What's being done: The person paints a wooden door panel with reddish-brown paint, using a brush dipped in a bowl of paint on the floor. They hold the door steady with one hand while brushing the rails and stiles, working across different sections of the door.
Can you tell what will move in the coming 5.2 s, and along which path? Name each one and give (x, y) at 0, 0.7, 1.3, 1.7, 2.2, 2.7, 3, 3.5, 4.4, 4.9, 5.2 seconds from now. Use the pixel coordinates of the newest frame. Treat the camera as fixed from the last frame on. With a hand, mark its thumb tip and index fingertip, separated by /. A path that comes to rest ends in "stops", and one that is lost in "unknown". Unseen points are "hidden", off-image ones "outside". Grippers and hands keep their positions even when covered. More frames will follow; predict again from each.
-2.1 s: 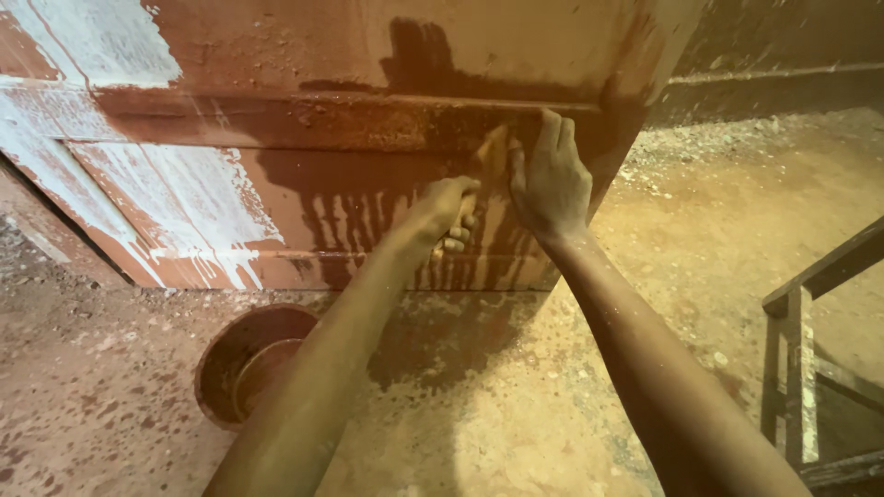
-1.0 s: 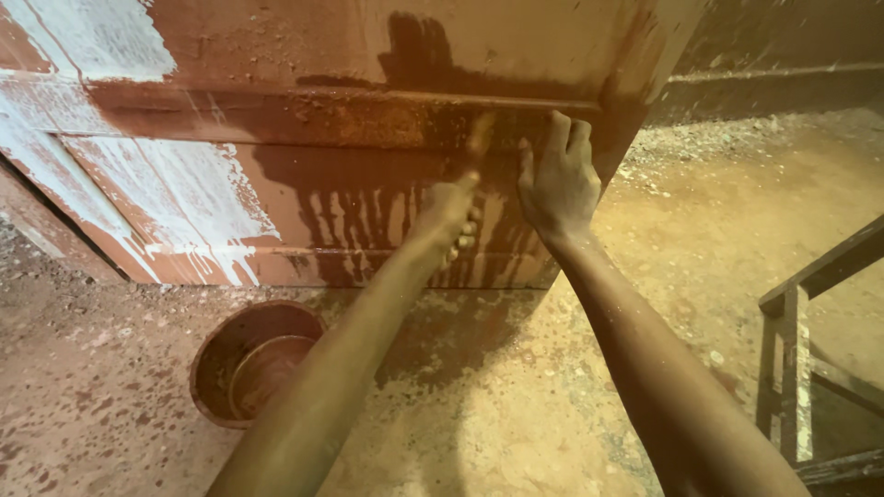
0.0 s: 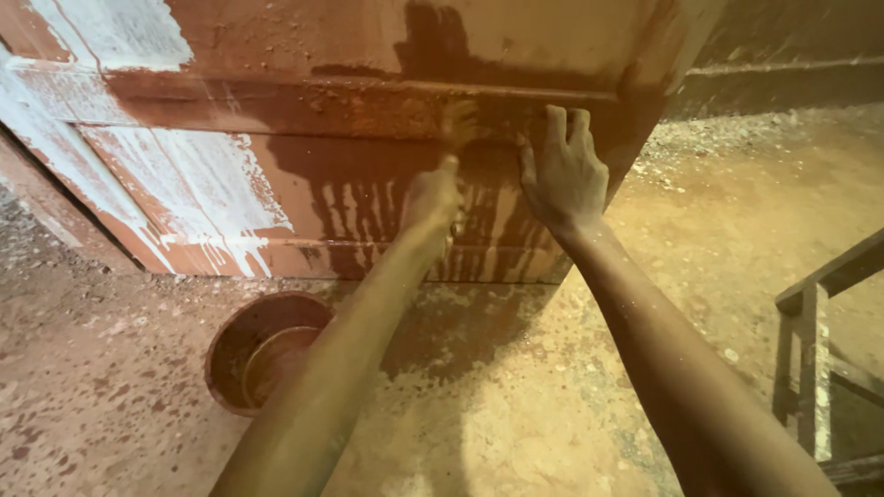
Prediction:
wooden-handled paintbrush: (452, 150) (488, 162) (408, 158) (409, 140) (469, 153) (420, 150) (506, 161) (373, 148) (373, 156) (445, 150) (356, 155)
left hand: (448, 153)/(458, 196) (496, 177)/(496, 197) (420, 168)/(419, 188) (428, 149)/(434, 167) (466, 165)/(479, 191) (431, 164)/(420, 181) (498, 187)/(507, 211) (396, 163)/(397, 179) (395, 169)/(386, 185) (445, 169)/(440, 186) (379, 167)/(394, 186)
right hand: (522, 144)/(552, 111) (541, 129)/(573, 119) (542, 153)/(554, 164) (547, 111)/(563, 114) (548, 141)/(549, 144) (540, 135)/(550, 143) (550, 131)/(556, 137) (543, 129)/(550, 139) (542, 131)/(553, 129) (541, 125)/(550, 122) (536, 131)/(546, 126)

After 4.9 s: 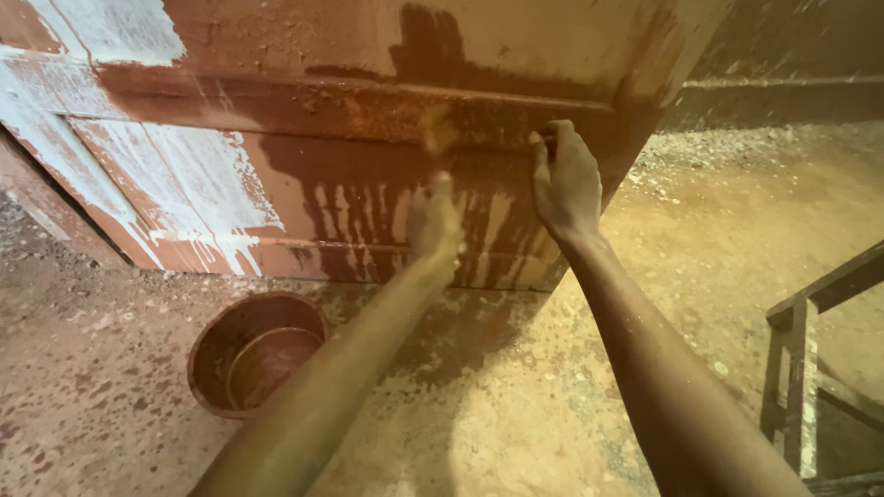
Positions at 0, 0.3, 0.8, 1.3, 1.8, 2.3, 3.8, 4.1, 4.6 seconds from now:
wooden-handled paintbrush: (439, 155) (350, 157) (483, 160) (385, 150) (430, 148) (434, 151) (379, 150) (409, 151) (401, 154)
left hand: (439, 174)/(434, 191) (372, 169)/(387, 188) (482, 187)/(489, 212) (397, 162)/(413, 198) (426, 158)/(433, 183) (443, 171)/(459, 209) (398, 161)/(406, 182) (418, 158)/(437, 191) (407, 168)/(417, 189)
right hand: (536, 133)/(546, 130) (531, 139)/(542, 134) (529, 139)/(539, 138) (517, 144)/(530, 136) (521, 139)/(534, 133) (524, 135)/(537, 130) (509, 137)/(520, 138) (506, 138)/(516, 143) (505, 146)/(528, 133)

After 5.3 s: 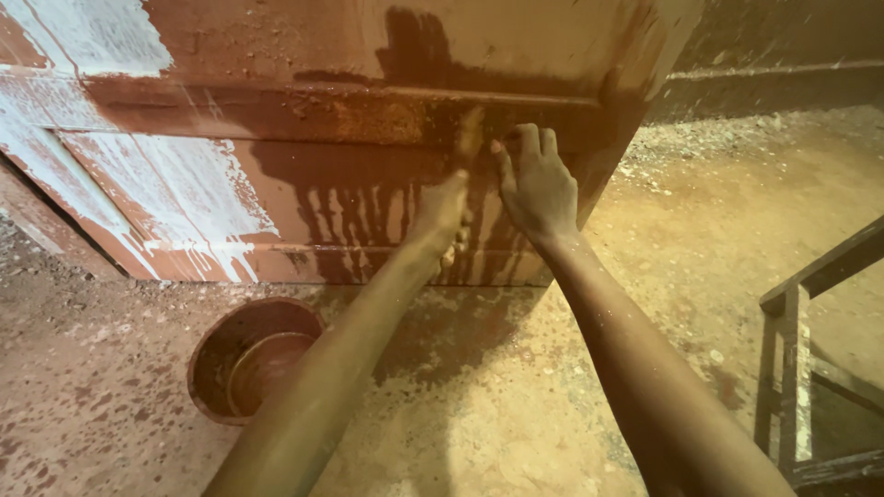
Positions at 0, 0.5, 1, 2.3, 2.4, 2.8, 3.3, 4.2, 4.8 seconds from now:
wooden-handled paintbrush: (466, 155) (388, 147) (413, 143) (394, 160) (449, 169) (411, 145) (435, 158) (433, 158) (352, 166)
left hand: (459, 171)/(468, 211) (406, 161)/(425, 193) (416, 162)/(430, 187) (406, 172)/(424, 207) (452, 186)/(460, 227) (412, 160)/(425, 198) (435, 169)/(438, 202) (438, 171)/(444, 202) (371, 170)/(375, 191)
right hand: (499, 144)/(517, 133) (496, 146)/(518, 132) (510, 140)/(549, 107) (497, 142)/(527, 113) (502, 141)/(532, 113) (505, 143)/(531, 116) (508, 143)/(535, 117) (508, 141)/(537, 117) (538, 152)/(541, 114)

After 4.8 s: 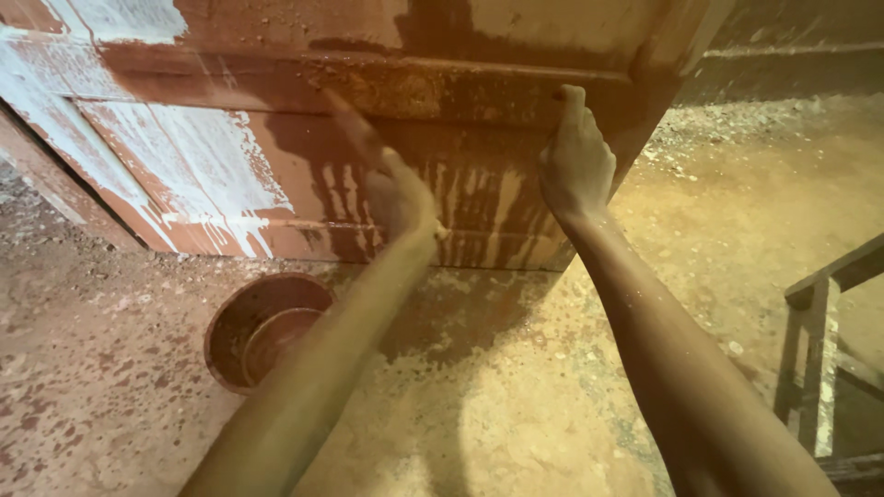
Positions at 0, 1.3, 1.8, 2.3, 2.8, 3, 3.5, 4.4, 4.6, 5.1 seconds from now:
wooden-handled paintbrush: (367, 142) (459, 133) (418, 116) (485, 129) (572, 156) (615, 158) (433, 143) (428, 127) (525, 128) (482, 132)
left hand: (387, 146)/(391, 169) (465, 150)/(473, 188) (421, 128)/(436, 155) (489, 141)/(498, 188) (563, 176)/(541, 220) (481, 95)/(472, 101) (399, 133)/(381, 96) (403, 126)/(386, 84) (409, 119)/(385, 89) (403, 119)/(375, 85)
right hand: (560, 131)/(565, 91) (540, 139)/(560, 115) (550, 144)/(567, 121) (536, 152)/(551, 155) (557, 175)/(531, 187) (592, 177)/(557, 186) (431, 172)/(423, 203) (430, 148)/(420, 173) (509, 132)/(498, 157) (473, 142)/(463, 169)

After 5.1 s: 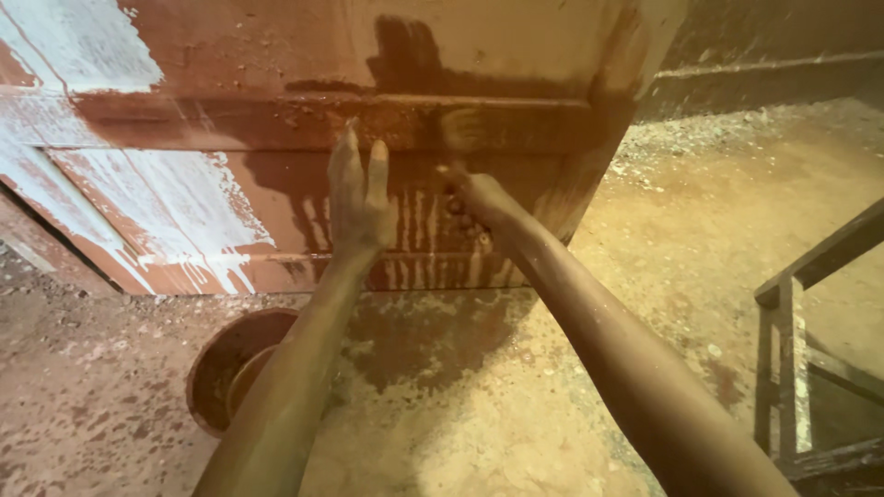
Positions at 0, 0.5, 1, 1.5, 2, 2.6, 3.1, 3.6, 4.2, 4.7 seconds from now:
wooden-handled paintbrush: (457, 159) (538, 156) (435, 169) (493, 162) (482, 200) (554, 187) (597, 184) (433, 172) (516, 147) (511, 159)
left hand: (379, 151)/(350, 120) (427, 145)/(395, 109) (403, 146)/(371, 113) (451, 140)/(417, 108) (458, 153)/(425, 118) (505, 160)/(467, 116) (495, 149)/(456, 107) (408, 139)/(372, 99) (398, 149)/(367, 115) (404, 152)/(375, 120)
right hand: (449, 168)/(441, 194) (527, 161)/(510, 185) (433, 185)/(432, 206) (498, 192)/(505, 188) (483, 223)/(488, 214) (558, 214)/(534, 227) (582, 197)/(557, 206) (436, 192)/(427, 218) (509, 160)/(481, 187) (508, 171)/(479, 188)

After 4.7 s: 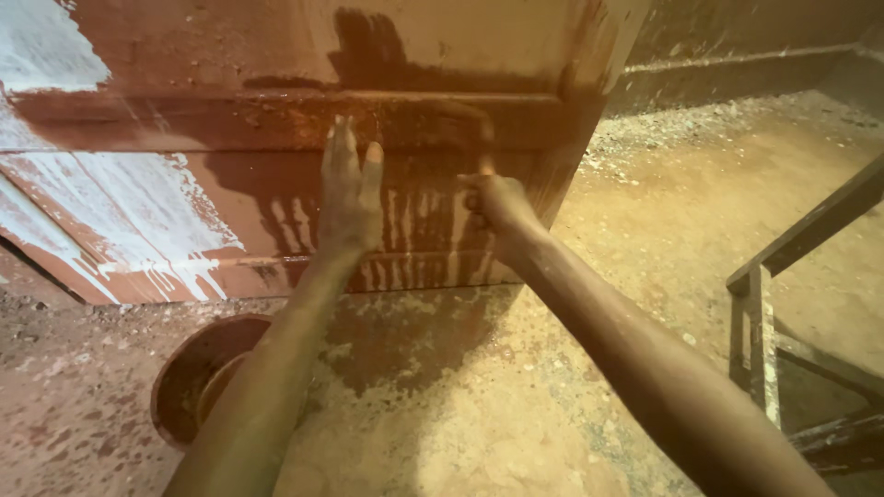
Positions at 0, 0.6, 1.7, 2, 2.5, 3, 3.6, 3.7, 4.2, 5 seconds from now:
wooden-handled paintbrush: (485, 155) (414, 164) (379, 178) (515, 167) (406, 169) (541, 175) (388, 149) (408, 157) (588, 162) (534, 161)
left hand: (374, 150)/(344, 117) (363, 146)/(332, 112) (352, 140)/(323, 113) (385, 150)/(351, 117) (365, 152)/(333, 122) (432, 195)/(399, 158) (358, 186)/(348, 147) (355, 162)/(334, 135) (400, 150)/(383, 126) (369, 157)/(347, 130)
right hand: (483, 168)/(454, 185) (408, 179)/(393, 203) (378, 196)/(366, 219) (501, 183)/(475, 190) (401, 195)/(392, 219) (530, 187)/(499, 214) (388, 149)/(389, 196) (410, 151)/(411, 202) (565, 189)/(563, 196) (523, 177)/(509, 193)

